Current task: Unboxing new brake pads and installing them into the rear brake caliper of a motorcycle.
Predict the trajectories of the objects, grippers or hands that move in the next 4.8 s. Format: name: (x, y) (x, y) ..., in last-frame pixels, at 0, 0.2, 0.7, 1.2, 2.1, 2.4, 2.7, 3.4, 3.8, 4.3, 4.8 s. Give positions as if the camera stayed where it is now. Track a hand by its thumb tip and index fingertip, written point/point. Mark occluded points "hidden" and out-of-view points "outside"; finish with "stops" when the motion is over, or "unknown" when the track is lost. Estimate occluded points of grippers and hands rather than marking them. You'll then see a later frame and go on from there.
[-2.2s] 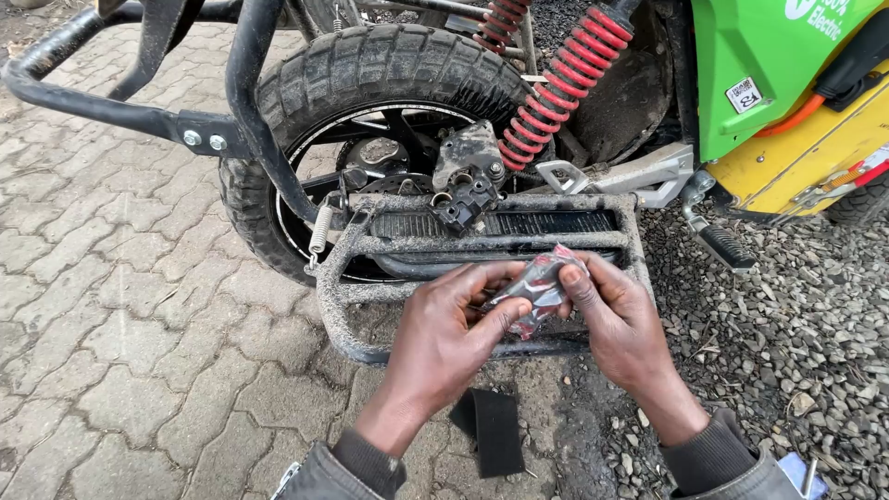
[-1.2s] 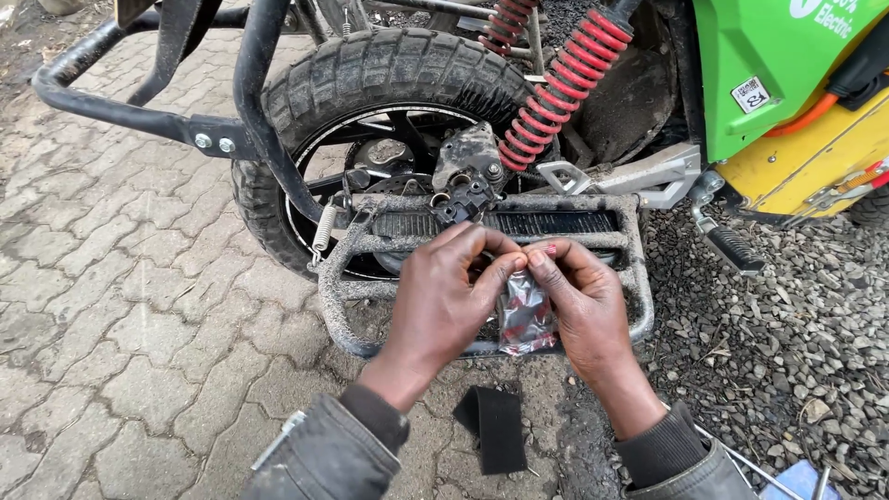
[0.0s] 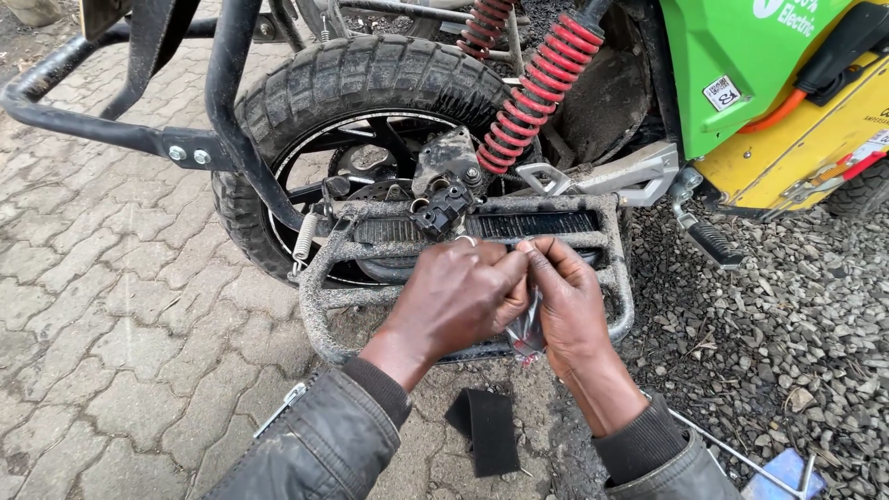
clear plastic bag with red print: (526, 319) (531, 310) (520, 291) (520, 256) (506, 236) (511, 246) (512, 250) (533, 274) (537, 277) (543, 280) (539, 273)
torn scrap of clear plastic: hidden hidden hidden hidden (602, 270) (669, 274) hidden hidden hidden hidden hidden
left hand: (515, 271)/(512, 281) (517, 272)/(506, 278) (523, 262)/(519, 255) (506, 243)/(506, 230) (483, 230)/(484, 213) (490, 244)/(494, 230) (492, 243)/(489, 230) (514, 264)/(493, 258) (519, 260)/(510, 247) (518, 252)/(510, 240) (503, 243)/(505, 236)
right hand: (522, 245)/(511, 255) (531, 240)/(522, 244) (533, 238)/(528, 240) (562, 228)/(557, 236) (623, 231)/(616, 237) (687, 233)/(690, 232) (644, 277)/(648, 284) (516, 294)/(508, 256) (521, 286)/(515, 243) (526, 288)/(517, 249) (514, 287)/(519, 232)

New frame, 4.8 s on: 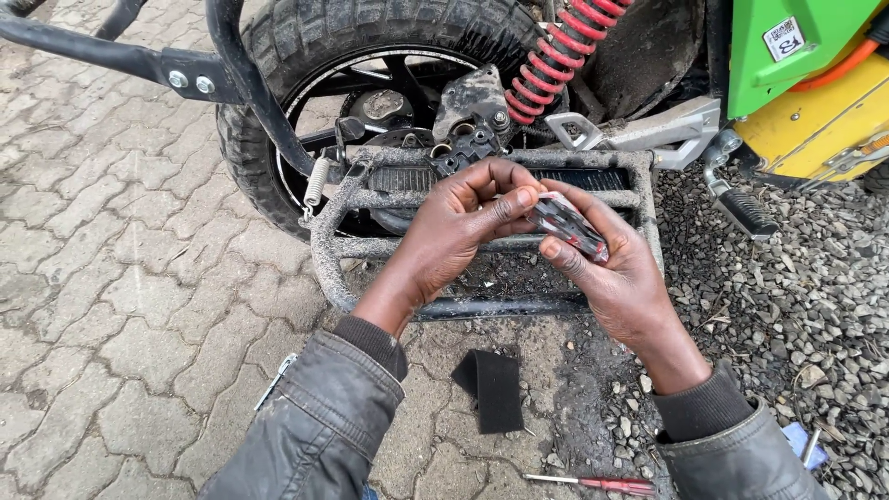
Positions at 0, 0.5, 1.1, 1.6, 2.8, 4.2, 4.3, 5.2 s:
clear plastic bag with red print: (569, 226) (557, 220) (567, 255) (567, 266) (557, 375) (474, 429) stops
grey brake pad with grooved lining: hidden (567, 208) (559, 221) (576, 208) (581, 221) (580, 199) (568, 201) (530, 204)
dark grey brake pad: hidden hidden hidden hidden hidden (612, 270) (606, 269) (582, 256)
left hand: (534, 191)/(536, 184) (535, 201)/(538, 193) (553, 241)/(538, 225) (556, 247)/(543, 232) (573, 314)/(589, 287) (475, 166)/(428, 182) (477, 165)/(434, 198) (477, 133)/(431, 157)
right hand: (541, 240)/(549, 181) (571, 222)/(549, 181) (580, 214)/(560, 198) (590, 208)/(580, 182) (598, 214)/(599, 176) (612, 194)/(580, 187) (603, 197)/(568, 191) (558, 189)/(540, 202)

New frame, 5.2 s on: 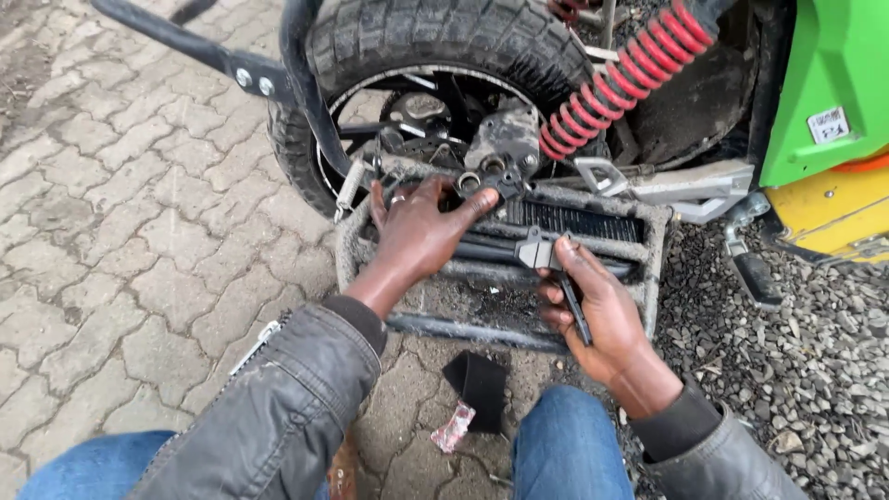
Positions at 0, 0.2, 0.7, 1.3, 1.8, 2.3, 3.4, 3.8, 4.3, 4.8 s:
grey brake pad with grooved lining: (538, 251) (535, 249) (543, 248) (558, 235) (592, 244) (602, 236) (606, 225) (610, 215) stops
dark grey brake pad: (575, 310) (572, 309) (579, 294) (587, 277) (611, 277) (619, 273) hidden hidden hidden hidden
rear brake caliper with bracket: (500, 160) (500, 160) (514, 174) (522, 188) (549, 204) (562, 193) stops
left hand: (499, 186)/(456, 188) (503, 196)/(456, 190) (510, 212)/(465, 180) (513, 233)/(474, 181) (540, 259)/(508, 193) (554, 238)/(518, 176) (552, 245)/(531, 193) (549, 246)/(531, 196) (522, 225)/(523, 212) (527, 218)/(530, 214)
right hand: (565, 244)/(548, 250) (566, 244)/(551, 245) (568, 233)/(555, 223) (559, 221)/(557, 203) (585, 226)/(585, 205) (589, 217)/(594, 188) (587, 205)/(597, 169) (576, 224)/(598, 178) (576, 223)/(599, 175) (576, 220)/(602, 170)

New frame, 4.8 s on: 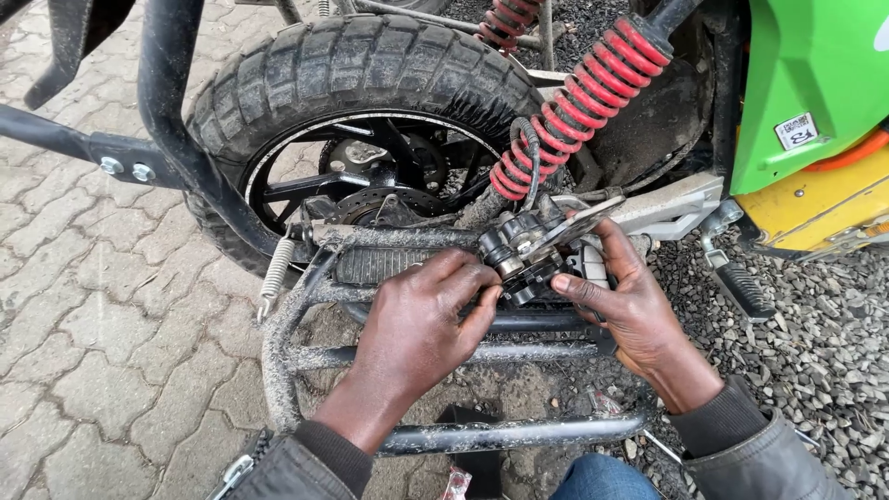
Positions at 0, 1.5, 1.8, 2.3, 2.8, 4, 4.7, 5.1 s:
left hand: (495, 290)/(498, 284) (491, 301)/(488, 291) (491, 303)/(489, 293) (490, 303)/(490, 293) (489, 303)/(489, 289) (493, 298)/(487, 289) (496, 310)/(474, 277) (529, 308)/(483, 219)

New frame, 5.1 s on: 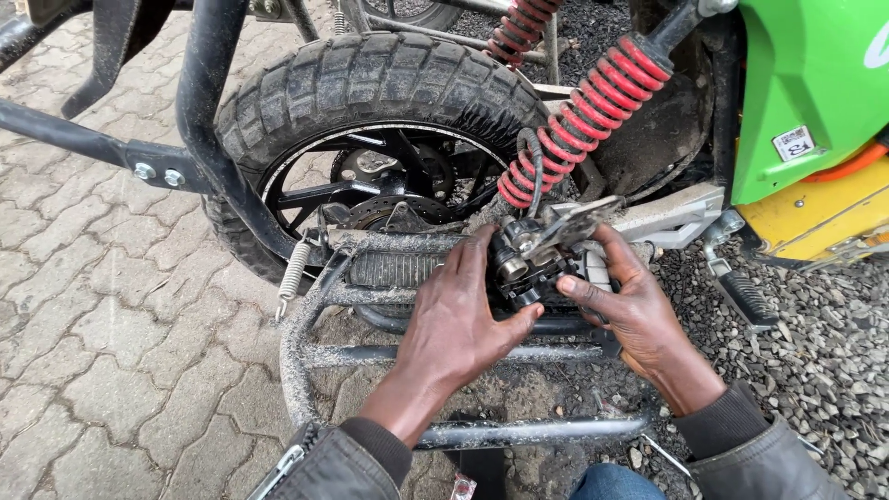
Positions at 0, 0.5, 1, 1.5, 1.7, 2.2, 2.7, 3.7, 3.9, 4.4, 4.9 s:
grey brake pad with grooved lining: (601, 273) (606, 279) (614, 281) (617, 287) (620, 284) (648, 278) (642, 270) (537, 271) (532, 275) stops
dark grey brake pad: hidden hidden (668, 326) (678, 342) (685, 346) (707, 347) (696, 348) hidden hidden hidden hidden
rear brake caliper with bracket: (536, 254) (537, 259) (534, 258) (531, 260) (530, 260) (530, 259) (531, 259) (520, 261) stops
right hand: (564, 282)/(588, 221) (602, 272)/(593, 236) (621, 270)/(608, 239) (630, 294)/(614, 249) (638, 296)/(622, 251) (669, 293)/(658, 249) (652, 279)/(643, 223) (554, 269)/(544, 257) (550, 270)/(539, 263) (553, 270)/(538, 263) (556, 274)/(539, 267)

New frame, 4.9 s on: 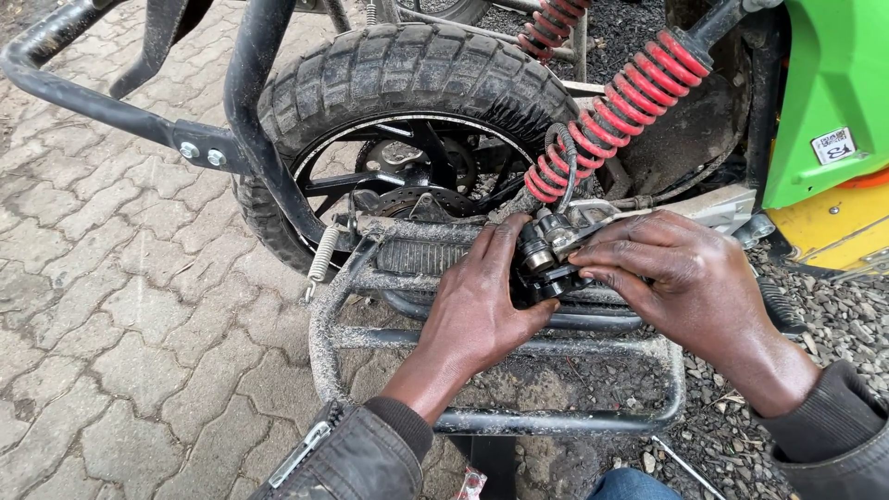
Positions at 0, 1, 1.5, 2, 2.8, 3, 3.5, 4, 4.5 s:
right hand: (589, 267)/(572, 260) (597, 261)/(575, 257) (590, 262)/(565, 262) (591, 263)/(568, 259) (626, 260)/(627, 245) (622, 269)/(617, 244) (599, 265)/(606, 253) (625, 259)/(623, 252) (611, 262)/(604, 248)

